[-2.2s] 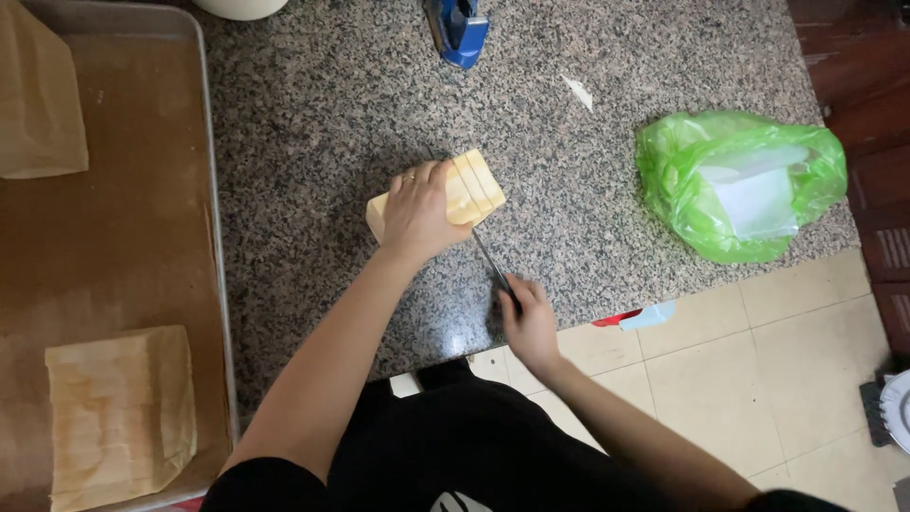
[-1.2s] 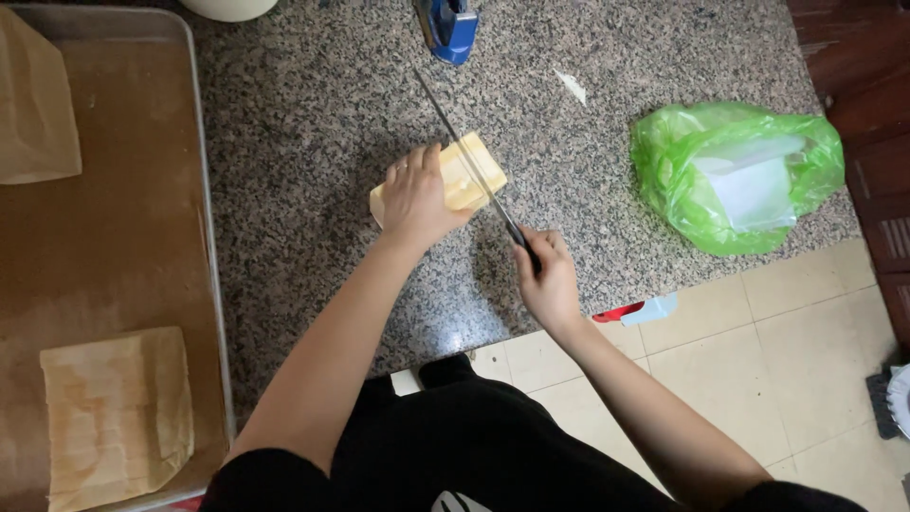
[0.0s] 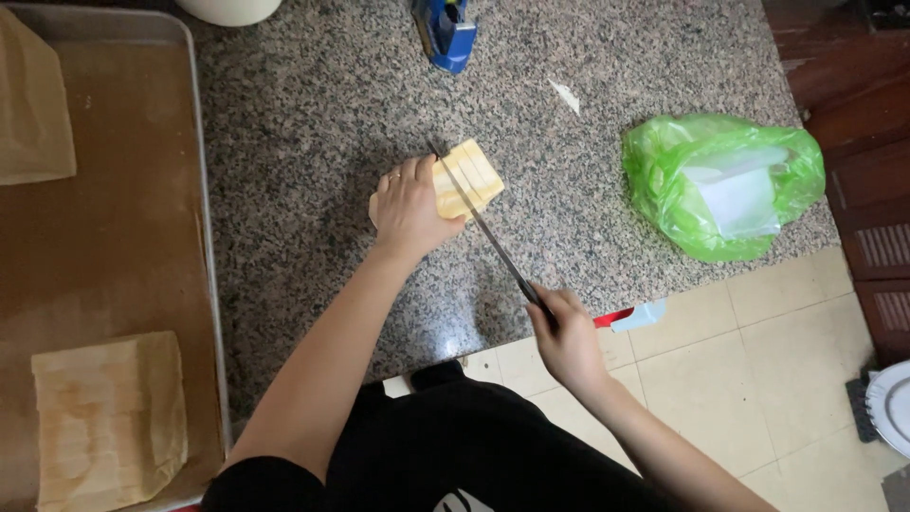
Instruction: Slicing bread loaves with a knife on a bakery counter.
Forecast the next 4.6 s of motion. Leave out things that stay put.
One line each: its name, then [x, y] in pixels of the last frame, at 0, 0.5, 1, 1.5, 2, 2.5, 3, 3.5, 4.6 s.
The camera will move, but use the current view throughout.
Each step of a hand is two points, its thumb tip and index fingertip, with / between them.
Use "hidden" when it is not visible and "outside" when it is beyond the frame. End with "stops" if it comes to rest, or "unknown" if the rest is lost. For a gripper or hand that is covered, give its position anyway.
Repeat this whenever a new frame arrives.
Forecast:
long bread knife with black handle: [492, 239] [453, 181] [470, 206] [498, 257] [471, 220] [447, 181] [474, 237] [485, 266] [451, 213]
left hand: [459, 219]/[429, 162] [457, 221]/[430, 161] [457, 218]/[430, 161] [459, 217]/[431, 159] [459, 218]/[432, 162] [459, 222]/[434, 163] [456, 226]/[433, 159] [455, 223]/[430, 153] [457, 220]/[433, 143]
right hand: [526, 308]/[527, 285] [486, 240]/[486, 222] [505, 265]/[505, 247] [527, 318]/[528, 298] [499, 280]/[500, 262] [478, 241]/[479, 223] [499, 289]/[500, 274] [510, 320]/[509, 304] [479, 260]/[480, 244]

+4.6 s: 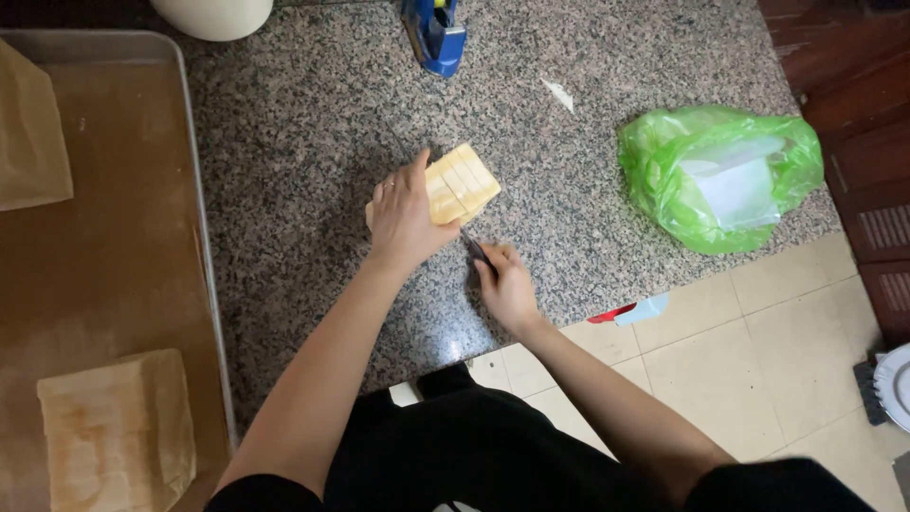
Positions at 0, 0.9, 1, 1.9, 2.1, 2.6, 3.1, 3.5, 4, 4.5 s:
long bread knife with black handle: [448, 219] [472, 221] [469, 230] [457, 226] [490, 268] [453, 221] [446, 213] [491, 280] [452, 228] [440, 214]
left hand: [453, 226]/[426, 150] [446, 241]/[421, 181] [446, 243]/[421, 181] [447, 240]/[419, 180] [450, 241]/[420, 182] [448, 244]/[419, 184] [447, 244]/[422, 185] [447, 240]/[420, 182] [451, 243]/[425, 184] [450, 245]/[430, 187]
right hand: [477, 264]/[478, 248] [508, 287]/[505, 266] [508, 294]/[505, 273] [495, 286]/[493, 267] [524, 333]/[521, 310] [490, 286]/[489, 265] [483, 273]/[481, 255] [525, 338]/[521, 322] [488, 287]/[486, 269] [474, 277]/[473, 255]

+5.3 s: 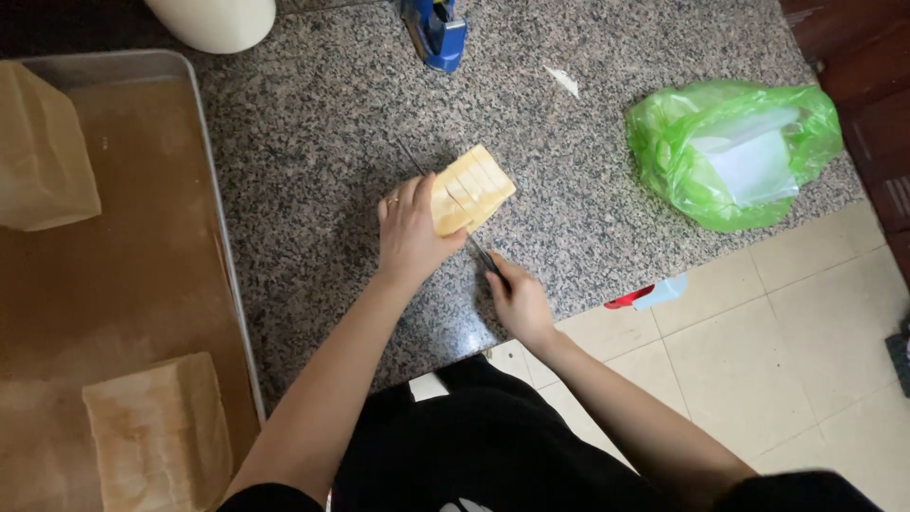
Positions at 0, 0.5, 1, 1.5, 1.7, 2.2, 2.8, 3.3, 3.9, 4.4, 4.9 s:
long bread knife with black handle: [459, 222] [454, 224] [477, 257] [498, 209] [488, 222] [454, 189] [481, 217] [508, 251] [506, 252] [462, 208] [461, 206]
pale yellow bread loaf: [449, 201] [451, 198] [448, 199] [464, 187] [461, 187] [458, 189] [463, 193] stops
right hand: [490, 277]/[487, 255] [488, 282]/[484, 262] [511, 310]/[508, 291] [531, 275]/[529, 255] [531, 288]/[527, 266] [498, 245]/[494, 229] [527, 275]/[521, 256] [550, 312]/[546, 292] [543, 310]/[539, 290] [502, 268]/[497, 248] [490, 252]/[486, 234]

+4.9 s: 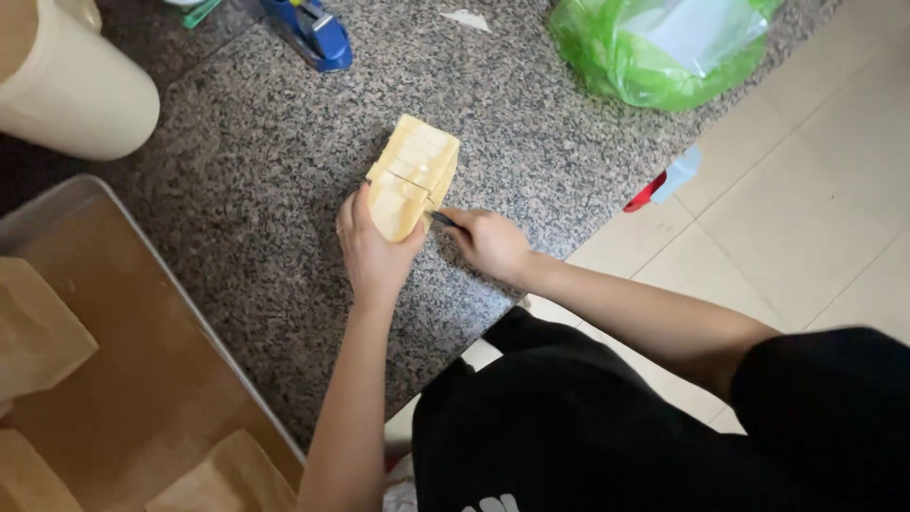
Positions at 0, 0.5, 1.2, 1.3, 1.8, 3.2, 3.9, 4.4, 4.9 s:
long bread knife with black handle: [408, 199] [427, 214] [411, 208] [407, 205] [441, 216] [425, 220] [415, 219] [462, 245] [434, 234]
left hand: [421, 231]/[373, 188] [419, 231]/[368, 189] [417, 232]/[364, 190] [417, 232]/[363, 191] [419, 237]/[360, 190] [413, 238]/[358, 198] stops
right hand: [455, 233]/[446, 215] [484, 249]/[474, 231] [465, 243]/[458, 226] [460, 243]/[451, 224] [499, 260]/[493, 242] [491, 255]/[483, 238] [478, 253]/[470, 235] [519, 276]/[510, 258] [490, 266]/[484, 250]

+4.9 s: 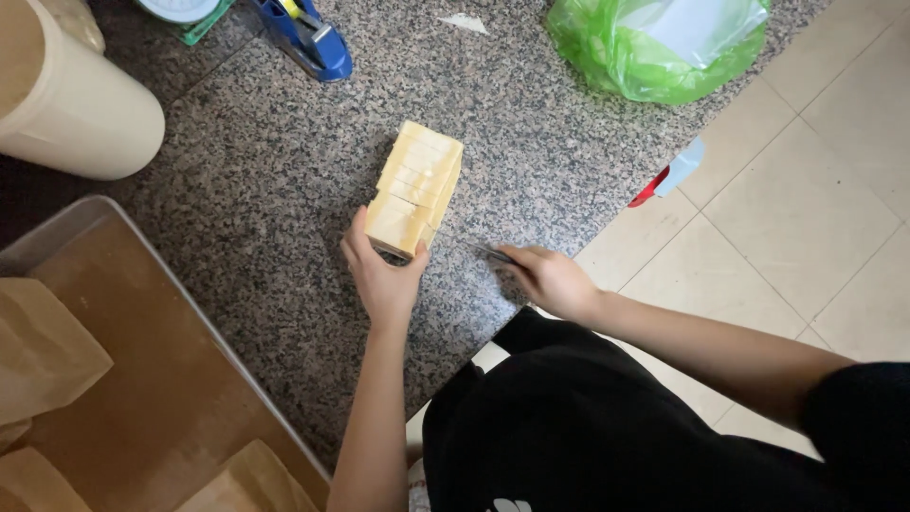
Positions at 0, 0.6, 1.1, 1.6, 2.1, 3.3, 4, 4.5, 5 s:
long bread knife with black handle: [448, 239] [433, 239] [406, 227] [451, 235] [462, 248] [410, 229] [402, 227] [419, 240] [466, 256]
right hand: [506, 268]/[499, 252] [495, 266]/[485, 248] [464, 255]/[455, 239] [515, 275]/[503, 256] [532, 287]/[518, 267] [474, 264]/[463, 250] [466, 260]/[457, 243] [485, 269]/[474, 250] [520, 288]/[509, 269]

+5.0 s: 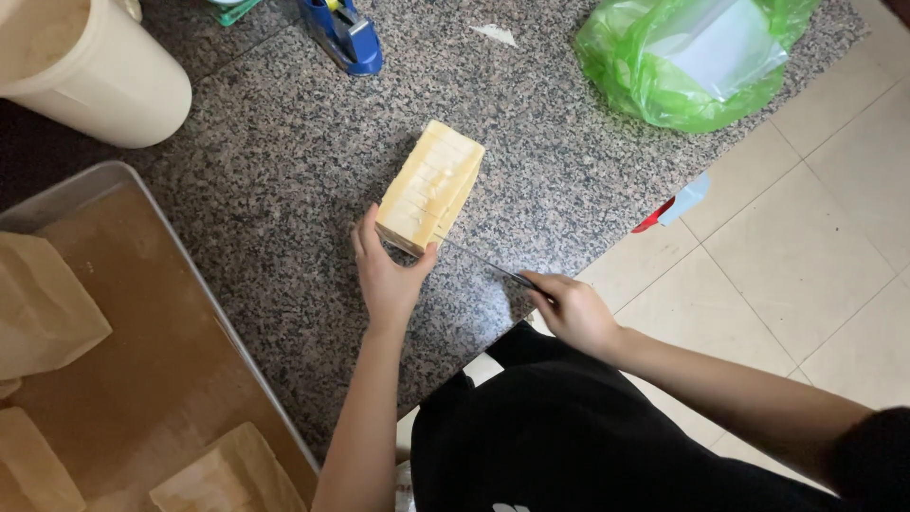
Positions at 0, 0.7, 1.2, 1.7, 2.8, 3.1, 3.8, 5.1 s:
long bread knife with black handle: [475, 256] [467, 253] [467, 254] [425, 235] [463, 261] [436, 244] [451, 253] [476, 267]
left hand: [433, 246]/[375, 205] [431, 249]/[368, 206] [432, 250]/[367, 209] [434, 253]/[367, 212] [392, 216]/[362, 216] stops
right hand: [525, 293]/[516, 273] [524, 292]/[515, 273] [519, 294]/[511, 275] [485, 273]/[475, 255] [534, 311]/[523, 289] [500, 287]/[492, 269] [519, 300]/[509, 280] [532, 310]/[523, 289]

